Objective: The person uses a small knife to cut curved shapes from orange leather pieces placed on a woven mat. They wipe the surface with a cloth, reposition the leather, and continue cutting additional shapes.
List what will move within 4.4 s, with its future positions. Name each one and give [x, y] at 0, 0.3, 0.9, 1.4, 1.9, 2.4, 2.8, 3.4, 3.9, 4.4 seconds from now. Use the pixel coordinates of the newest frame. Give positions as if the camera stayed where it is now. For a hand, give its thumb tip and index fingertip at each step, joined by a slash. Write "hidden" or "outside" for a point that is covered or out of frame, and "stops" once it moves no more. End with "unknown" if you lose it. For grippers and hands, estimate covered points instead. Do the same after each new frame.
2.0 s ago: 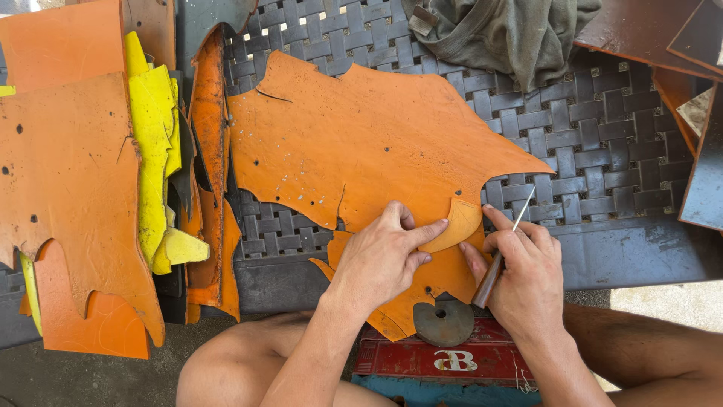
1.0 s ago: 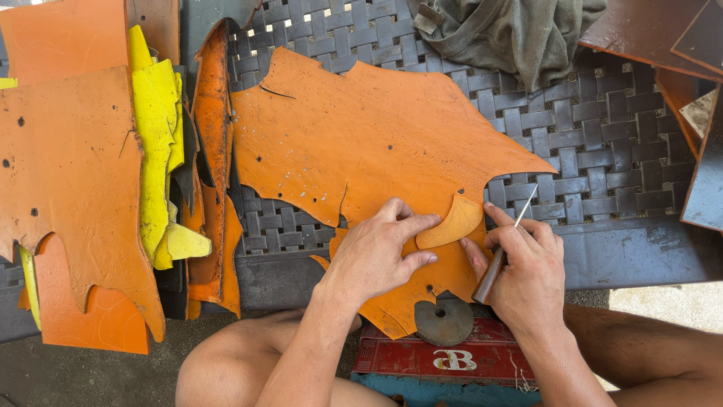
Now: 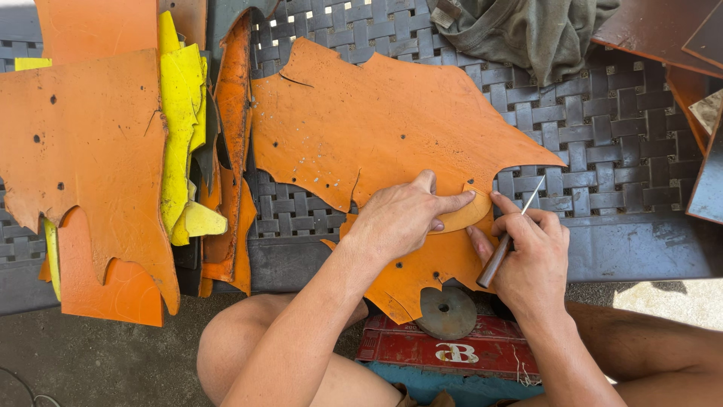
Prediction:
wooden-handled awl: [508, 236] [509, 236] [507, 239] [569, 217] [537, 159] [543, 188] [544, 236] [550, 235] [502, 265] [494, 283]
left hand: [439, 225]/[474, 200] [438, 224]/[475, 199] [438, 223]/[472, 201] [450, 207]/[464, 197] [446, 208]/[462, 198] [446, 206]/[449, 203] [457, 202]/[443, 205] [447, 210]/[449, 205] [445, 210]/[445, 208] [444, 206]/[442, 210]
right hand: [472, 236]/[496, 234] [471, 235]/[497, 236] [471, 235]/[495, 237] [543, 186]/[525, 191] [501, 148]/[490, 171] [508, 177]/[502, 194] [521, 206]/[506, 210] [528, 205]/[509, 211] [488, 229]/[495, 253] [470, 251]/[459, 250]

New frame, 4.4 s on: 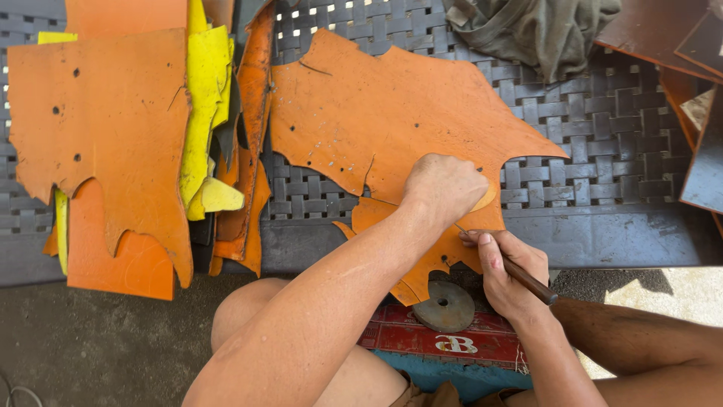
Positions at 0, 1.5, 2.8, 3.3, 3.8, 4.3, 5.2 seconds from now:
wooden-handled awl: [506, 265] [580, 145] [437, 156] [492, 157] [488, 163] [483, 155] [565, 145]
small curved orange template: [486, 196] [462, 205] [465, 207] [463, 210] [458, 214] [457, 211] [451, 210]
left hand: [457, 193]/[455, 197] [503, 209]/[502, 215] [483, 203]/[479, 207] [479, 199]/[475, 204] [475, 196]/[473, 203] [472, 195]/[471, 202] [492, 222]/[493, 219]
right hand: [484, 233]/[473, 233] [517, 126]/[503, 145] [408, 171]/[443, 185] [453, 161]/[464, 183] [444, 172]/[457, 189] [449, 170]/[463, 185] [524, 128]/[516, 150]

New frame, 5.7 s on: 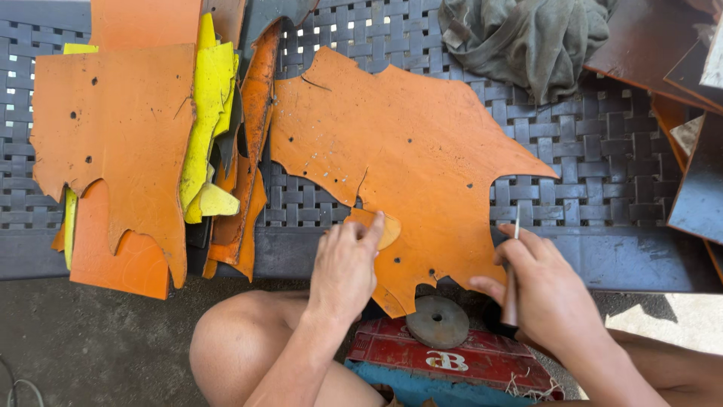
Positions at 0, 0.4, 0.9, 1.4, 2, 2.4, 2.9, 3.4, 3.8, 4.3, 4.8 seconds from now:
wooden-handled awl: [513, 271] [536, 249] [587, 212] [565, 201] [561, 252] [559, 276] [561, 284] [607, 276] [545, 268] [513, 268] [521, 266]
small curved orange template: [385, 231] [348, 205] [350, 186] [345, 189] [397, 214] [348, 232] [336, 227] [419, 252] [442, 247] [467, 240] [477, 237]
large jagged orange leather sheet: [403, 156] [419, 140] [440, 144] [415, 157] [411, 184] [413, 191] [449, 157] [449, 122] stops
left hand: [372, 250]/[378, 214] [348, 219]/[336, 216] [345, 194]/[334, 182] [346, 190]/[331, 183] [395, 225]/[385, 224] [351, 232]/[338, 225] [333, 237]/[321, 240] [435, 250]/[436, 240] [448, 246]/[473, 243] [459, 251]/[425, 239] [473, 271]/[473, 234]
right hand: [478, 277]/[506, 251] [506, 261]/[532, 234] [565, 221]/[579, 199] [541, 220]/[555, 186] [534, 265]/[553, 236] [520, 288]/[554, 267] [508, 286]/[553, 277] [561, 255]/[587, 263] [512, 259]/[533, 257] [501, 275]/[504, 265] [500, 269]/[509, 256]

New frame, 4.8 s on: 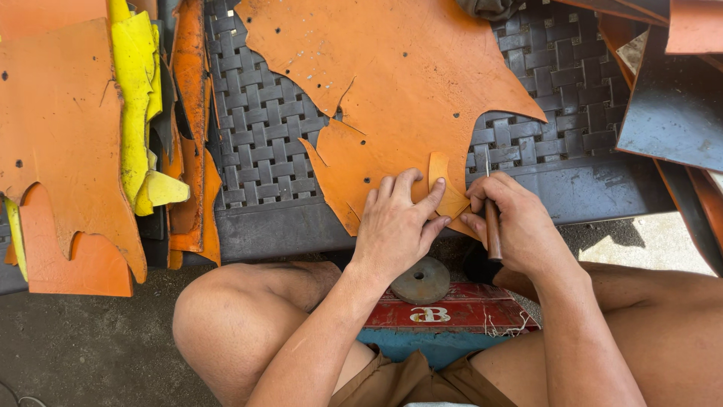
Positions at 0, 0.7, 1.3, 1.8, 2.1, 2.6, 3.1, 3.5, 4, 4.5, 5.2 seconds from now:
wooden-handled awl: [491, 210] [495, 214] [506, 209] [500, 200] [499, 200] [499, 199] [500, 199] [499, 199] [498, 199] [511, 194] [505, 195]
right hand: [472, 217]/[479, 202] [483, 224]/[483, 214] [482, 215]/[489, 207] [470, 207]/[485, 200] [468, 208]/[485, 200] [467, 208]/[485, 200] [467, 208]/[485, 199] [469, 207]/[487, 200] [467, 206]/[484, 199] [480, 200]/[491, 195] [472, 204]/[491, 197]

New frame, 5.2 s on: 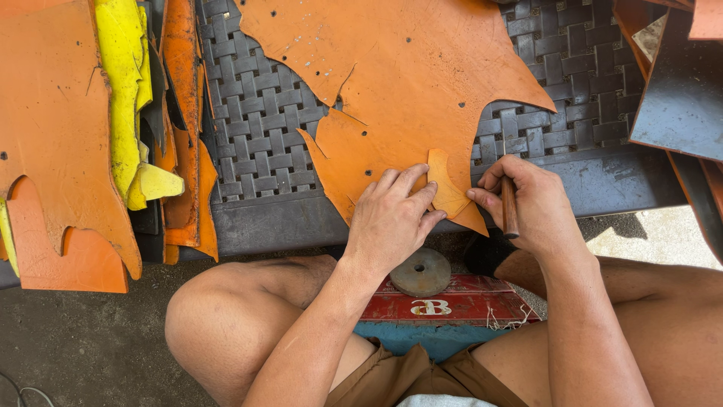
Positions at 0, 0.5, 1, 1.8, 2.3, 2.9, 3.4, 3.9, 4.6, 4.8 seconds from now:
wooden-handled awl: [507, 185] [512, 182] [498, 186] [514, 180] [507, 177] [507, 179] [477, 193] [495, 187] [509, 189] [508, 187]
small curved orange template: [446, 187] [444, 186] [438, 179] [444, 168] [441, 177] [453, 179] stops
left hand: [442, 219]/[432, 185] [439, 218]/[431, 185] [456, 204]/[427, 177] [435, 200]/[422, 168] [449, 212]/[428, 167] [454, 215]/[447, 175] [418, 195]/[421, 141] [446, 210]/[437, 166] [454, 213]/[437, 169] [455, 213]/[437, 170]
right hand: [473, 195]/[493, 187] [475, 191]/[495, 185] [461, 197]/[488, 185] [475, 175]/[496, 178] [470, 187]/[494, 175] [468, 192]/[493, 178] [443, 197]/[473, 189] [462, 188]/[488, 189] [480, 198]/[498, 194] [477, 197]/[498, 193]

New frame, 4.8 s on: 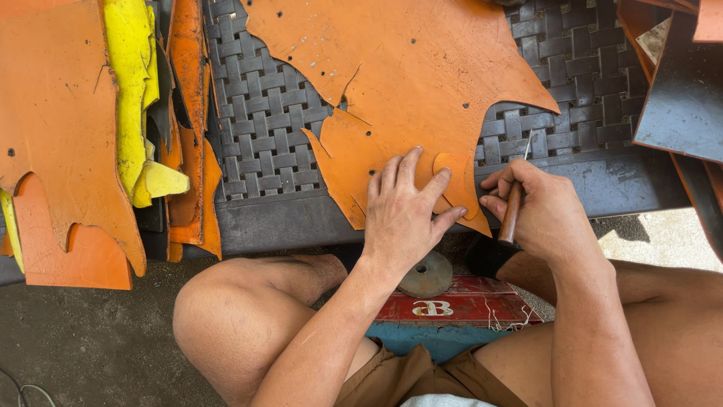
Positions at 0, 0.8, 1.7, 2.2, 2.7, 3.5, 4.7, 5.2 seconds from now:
wooden-handled awl: [516, 190] [513, 189] [544, 161] [518, 115] [558, 178] [515, 206] [496, 270] [505, 278]
small curved orange template: [458, 182] [458, 181] [457, 179] [462, 170] [457, 171] [458, 174] [453, 155] hidden
left hand: [462, 215]/[444, 172] [460, 215]/[448, 181] [459, 215]/[449, 183] [455, 213]/[448, 212] [455, 202]/[442, 213] [454, 202]/[449, 194] [464, 200]/[460, 197] [477, 176]/[477, 182]
right hand: [485, 200]/[506, 196] [480, 201]/[500, 192] [514, 134]/[493, 145] [480, 103]/[473, 133] [527, 145]/[504, 154] [503, 168]/[487, 168] [485, 231]/[482, 234] [487, 239]/[478, 231]

